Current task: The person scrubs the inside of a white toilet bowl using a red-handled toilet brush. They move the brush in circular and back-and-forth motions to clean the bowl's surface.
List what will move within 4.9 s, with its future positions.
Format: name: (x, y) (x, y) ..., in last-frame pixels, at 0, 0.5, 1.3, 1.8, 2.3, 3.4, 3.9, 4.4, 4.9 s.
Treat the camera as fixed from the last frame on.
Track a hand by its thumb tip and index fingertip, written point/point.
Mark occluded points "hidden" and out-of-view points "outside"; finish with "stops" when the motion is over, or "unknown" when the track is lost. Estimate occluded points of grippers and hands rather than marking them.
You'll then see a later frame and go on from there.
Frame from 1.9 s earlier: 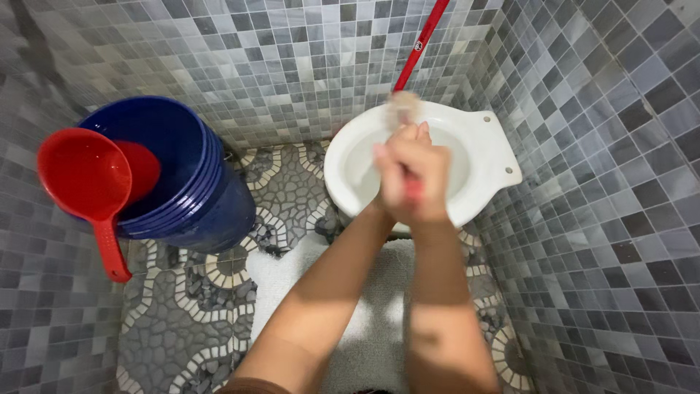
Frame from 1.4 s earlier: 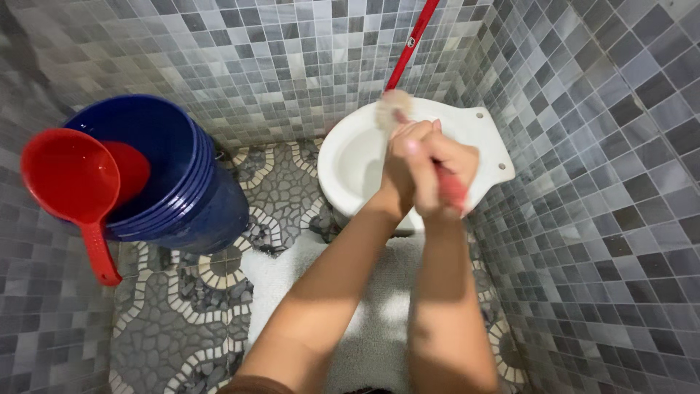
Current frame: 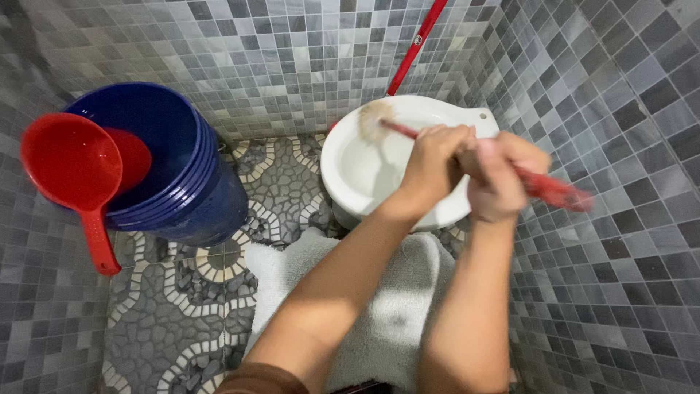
red-handled toilet brush: (446, 149) (425, 139) (430, 144) (417, 138) (421, 142) (421, 141) (411, 129) (418, 138) (418, 134)
left hand: (470, 144)/(466, 144) (452, 130)/(437, 140) (453, 134)/(443, 146) (440, 132)/(433, 136) (442, 143)/(437, 144) (442, 144)/(439, 142) (435, 125)/(424, 131) (440, 146)/(434, 147) (439, 143)/(431, 141)
right hand: (485, 148)/(491, 174) (419, 148)/(427, 163) (450, 145)/(454, 169) (428, 142)/(435, 164) (463, 140)/(470, 168) (470, 130)/(471, 163) (396, 136)/(401, 154) (460, 127)/(464, 159) (439, 129)/(442, 156)

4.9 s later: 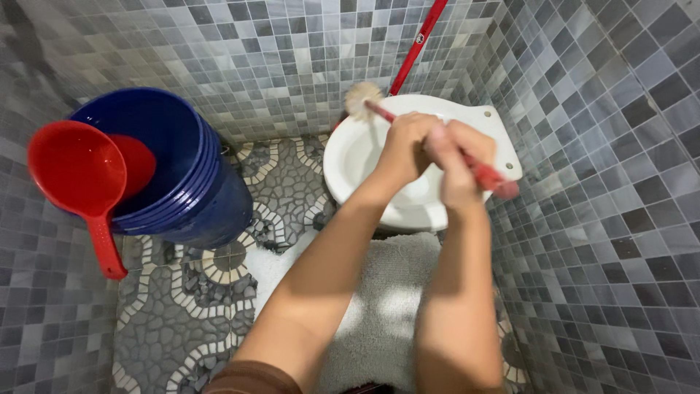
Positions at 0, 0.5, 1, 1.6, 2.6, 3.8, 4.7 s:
red-handled toilet brush: (416, 135) (411, 134) (418, 142) (405, 128) (391, 126) (373, 123) (380, 140)
left hand: (438, 143)/(430, 142) (437, 141)/(429, 142) (443, 148)/(437, 150) (432, 125)/(423, 132) (417, 117)/(401, 134) (393, 117)/(383, 133) (400, 139)/(399, 142)
right hand: (437, 131)/(440, 157) (442, 127)/(446, 156) (471, 128)/(473, 162) (396, 131)/(411, 152) (365, 132)/(373, 149) (348, 124)/(352, 136) (390, 118)/(391, 147)

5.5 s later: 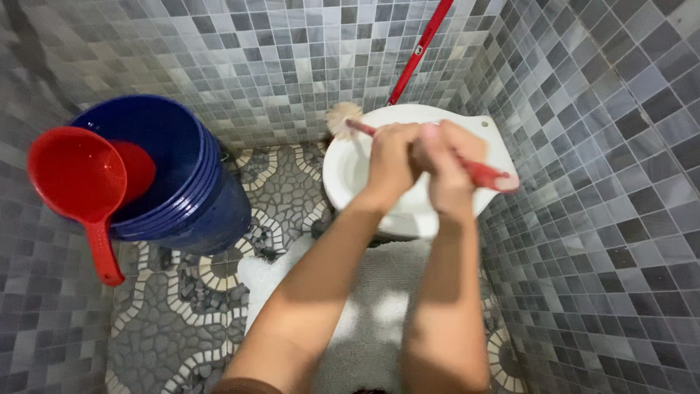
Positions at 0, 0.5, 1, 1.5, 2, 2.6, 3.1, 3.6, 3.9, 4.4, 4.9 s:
red-handled toilet brush: (402, 143) (394, 145) (389, 139) (422, 151) (393, 140) (425, 165) (406, 138) (435, 165) (437, 165) (403, 139) (434, 172)
left hand: (426, 150)/(420, 148) (423, 131)/(414, 141) (411, 137)/(407, 145) (448, 156)/(438, 158) (417, 132)/(407, 145) (455, 164)/(449, 167) (430, 128)/(420, 140) (463, 163)/(458, 167) (465, 165)/(461, 167) (431, 134)/(420, 136) (465, 172)/(461, 173)
right hand: (428, 127)/(438, 158) (398, 139)/(397, 160) (377, 139)/(378, 149) (469, 138)/(473, 171) (374, 145)/(375, 156) (500, 136)/(500, 170) (406, 136)/(407, 160) (520, 140)/(517, 175) (523, 139)/(521, 173) (410, 132)/(415, 158) (520, 143)/(520, 187)

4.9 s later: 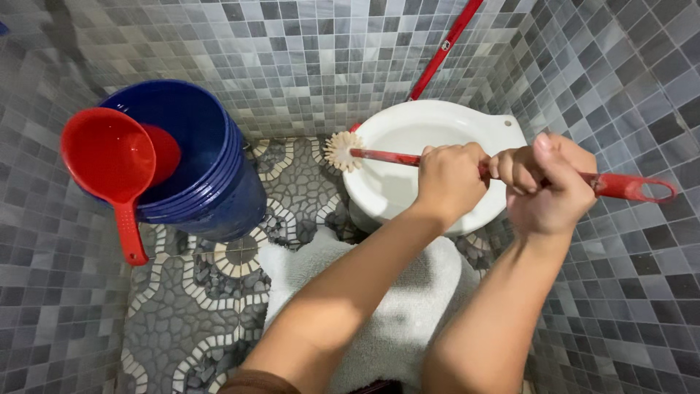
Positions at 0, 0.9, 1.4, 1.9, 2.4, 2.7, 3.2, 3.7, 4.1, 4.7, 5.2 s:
red-handled toilet brush: (455, 166) (436, 135) (453, 154) (447, 129) (525, 139) (536, 148) (507, 157) (510, 146) (504, 155) (498, 147) (492, 147)
left hand: (485, 167)/(480, 168) (462, 134)/(455, 136) (476, 159)/(476, 158) (474, 133)/(454, 136) (551, 148)/(540, 150) (566, 155)/(555, 156) (532, 164)/(527, 164) (537, 145)/(524, 148) (527, 162)/(524, 162) (508, 139)/(503, 149) (515, 149)/(507, 151)
right hand: (549, 139)/(546, 183) (469, 125)/(464, 147) (535, 130)/(530, 164) (462, 123)/(460, 150) (532, 130)/(526, 155) (561, 139)/(549, 167) (595, 154)/(583, 189) (520, 140)/(517, 166) (598, 148)/(582, 175) (477, 130)/(487, 164) (559, 136)/(547, 165)

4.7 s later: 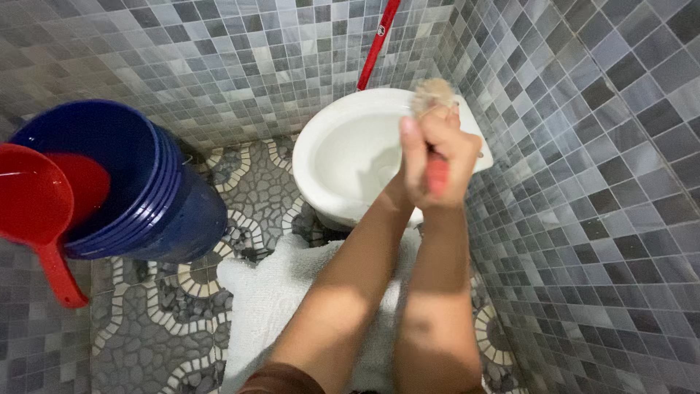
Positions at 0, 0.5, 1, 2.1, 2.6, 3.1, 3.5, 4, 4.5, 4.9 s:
red-handled toilet brush: (435, 135) (432, 134) (421, 130) (417, 126) (436, 158) (408, 154) (415, 150) (456, 182) (443, 173) (514, 167)
left hand: (447, 125)/(444, 135) (459, 132)/(451, 136) (404, 115)/(423, 130) (435, 111)/(429, 131) (464, 155)/(455, 158) (433, 158)/(437, 152) (434, 152)/(435, 148) (485, 188)/(475, 187) (445, 195)/(460, 145) (379, 181)/(373, 129)
right hand: (407, 121)/(423, 155) (490, 118)/(483, 149) (392, 116)/(406, 146) (414, 120)/(406, 139) (500, 106)/(497, 132) (451, 126)/(453, 156) (474, 139)/(464, 139) (480, 137)/(458, 141) (446, 148)/(432, 147) (503, 170)/(504, 147)

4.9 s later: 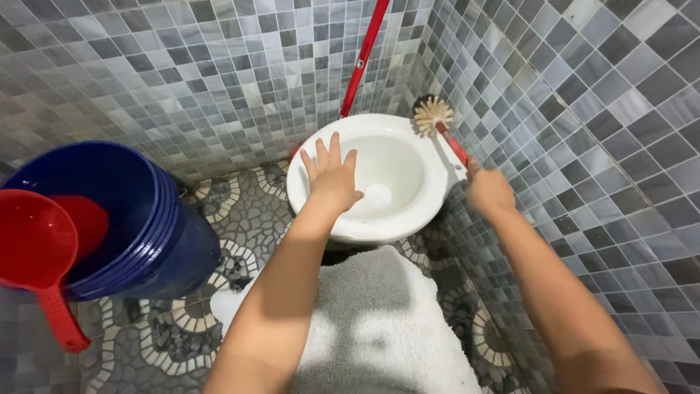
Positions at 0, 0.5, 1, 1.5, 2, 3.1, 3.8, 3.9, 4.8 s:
red-handled toilet brush: (481, 177) (479, 197) (491, 216) (482, 219) (484, 215) (547, 245) (513, 197) (520, 219) (506, 212)
right hand: (472, 181)/(470, 160) (470, 195)/(467, 175) (488, 201)/(475, 197) (472, 198)/(471, 203) (489, 205)/(470, 196) (545, 268)/(525, 223) (510, 208)/(492, 174) (522, 232)/(501, 193) (507, 229)/(494, 188)

